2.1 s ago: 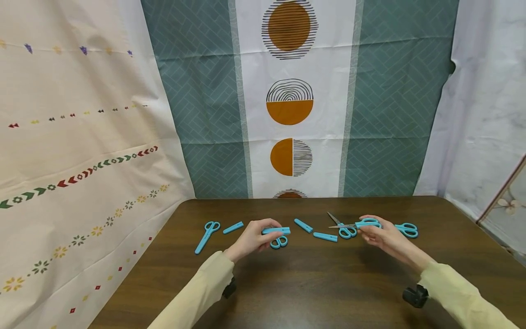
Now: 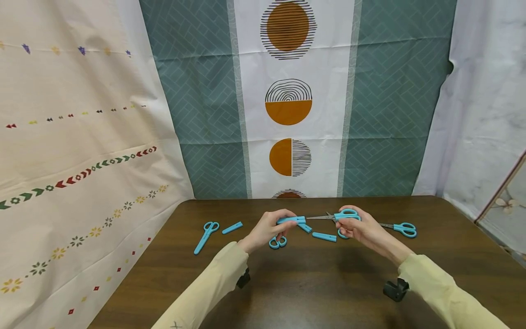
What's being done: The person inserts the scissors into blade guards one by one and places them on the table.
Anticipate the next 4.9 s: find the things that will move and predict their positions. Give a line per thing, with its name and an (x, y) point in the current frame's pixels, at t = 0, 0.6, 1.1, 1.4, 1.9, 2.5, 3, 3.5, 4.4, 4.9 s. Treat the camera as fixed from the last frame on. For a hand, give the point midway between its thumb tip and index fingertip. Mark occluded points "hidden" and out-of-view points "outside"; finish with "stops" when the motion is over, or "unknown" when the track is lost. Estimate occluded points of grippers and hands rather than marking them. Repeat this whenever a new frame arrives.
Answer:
blue-handled scissors: (334, 217) (332, 218) (328, 217) (325, 218) (321, 218) (319, 219) (319, 219) (317, 219) stops
left hand: (294, 224) (295, 224) (297, 224) (298, 224) (300, 224) (301, 224) stops
right hand: (338, 216) (335, 216) (331, 216) (328, 217) (324, 217) (323, 218) (323, 217) (321, 218) stops

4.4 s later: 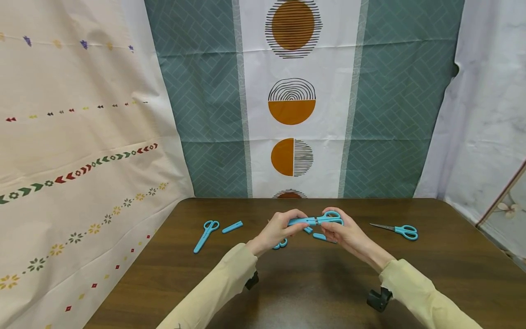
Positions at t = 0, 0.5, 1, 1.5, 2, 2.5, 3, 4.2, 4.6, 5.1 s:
blue-handled scissors: (317, 220) (316, 221) (315, 220) (313, 221) (313, 223) (310, 223) (304, 223) (264, 223) (252, 227) (241, 234)
blue blade guard: (302, 221) (303, 222) (302, 221) (300, 222) (299, 225) (296, 225) (290, 225) (252, 226) (241, 230) (230, 236)
left hand: (305, 225) (307, 226) (305, 225) (304, 226) (303, 229) (302, 229) (296, 228) (255, 228) (244, 231) (232, 239)
right hand: (320, 219) (319, 219) (318, 219) (317, 220) (316, 223) (315, 223) (315, 221) (331, 219) (336, 219) (341, 218)

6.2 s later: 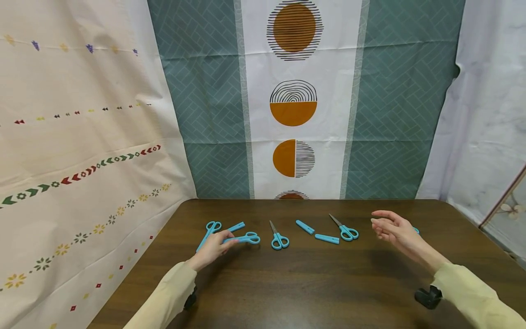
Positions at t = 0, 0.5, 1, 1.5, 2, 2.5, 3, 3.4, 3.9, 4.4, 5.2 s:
blue blade guard: (231, 240) (232, 242) (231, 242) (232, 245) (235, 249) (235, 252) (235, 253) (234, 253) (231, 256) stops
blue-handled scissors: (416, 230) (416, 230) (416, 230) (416, 230) (416, 230) (416, 230) (403, 230) stops
left hand: (234, 243) (235, 244) (235, 245) (234, 247) (233, 252) (233, 256) (234, 256) (234, 256) (235, 254) (237, 239) (235, 228)
right hand: (373, 218) (393, 220) (408, 222) (413, 224) (411, 226) (410, 227) (409, 230) stops

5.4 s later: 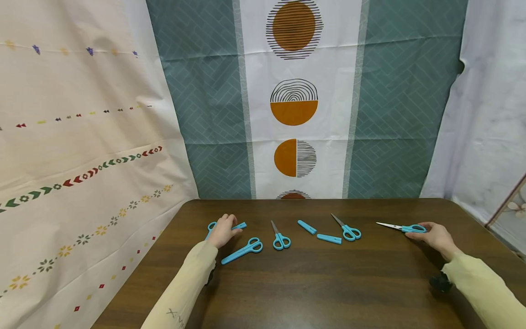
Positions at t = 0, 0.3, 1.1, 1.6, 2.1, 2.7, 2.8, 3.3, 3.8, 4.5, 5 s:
blue-handled scissors: (402, 228) (404, 227) (408, 224) (406, 224) (400, 224) (397, 224) (397, 223) (391, 223) (389, 222) (379, 222) (368, 220)
blue blade guard: (238, 227) (238, 227) (238, 227) (238, 227) (238, 226) (238, 225) (237, 223) (233, 221) (237, 220) (253, 220) (263, 218)
left hand: (236, 228) (236, 228) (238, 227) (238, 229) (236, 229) (233, 228) (232, 226) (231, 223) (239, 223) (256, 221) (267, 219)
right hand: (413, 230) (414, 229) (410, 229) (409, 223) (403, 227) (400, 225) (400, 224) (395, 224) (393, 224) (384, 223) (373, 221)

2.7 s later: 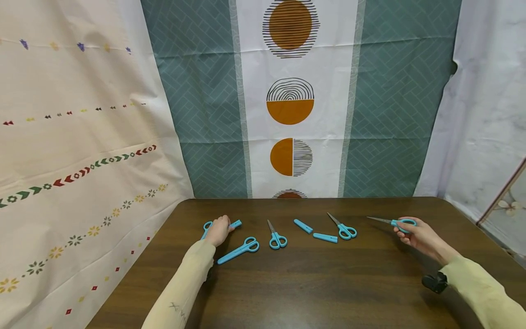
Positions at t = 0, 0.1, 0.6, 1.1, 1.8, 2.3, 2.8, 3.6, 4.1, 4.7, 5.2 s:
blue-handled scissors: (392, 222) (392, 222) (386, 222) (384, 221) (375, 221) (363, 219) (354, 217) (336, 215) (330, 216) (328, 215) (323, 217)
blue blade guard: (234, 225) (233, 223) (230, 221) (234, 220) (249, 219) (260, 217) (267, 219) (280, 220) (284, 220) (285, 221) (290, 221)
left hand: (229, 228) (228, 226) (227, 222) (235, 223) (253, 221) (264, 218) (272, 221) (285, 223) (288, 223) (290, 224) (294, 224)
right hand: (395, 223) (395, 223) (390, 223) (388, 222) (379, 222) (368, 220) (359, 217) (341, 216) (333, 217) (331, 216) (327, 217)

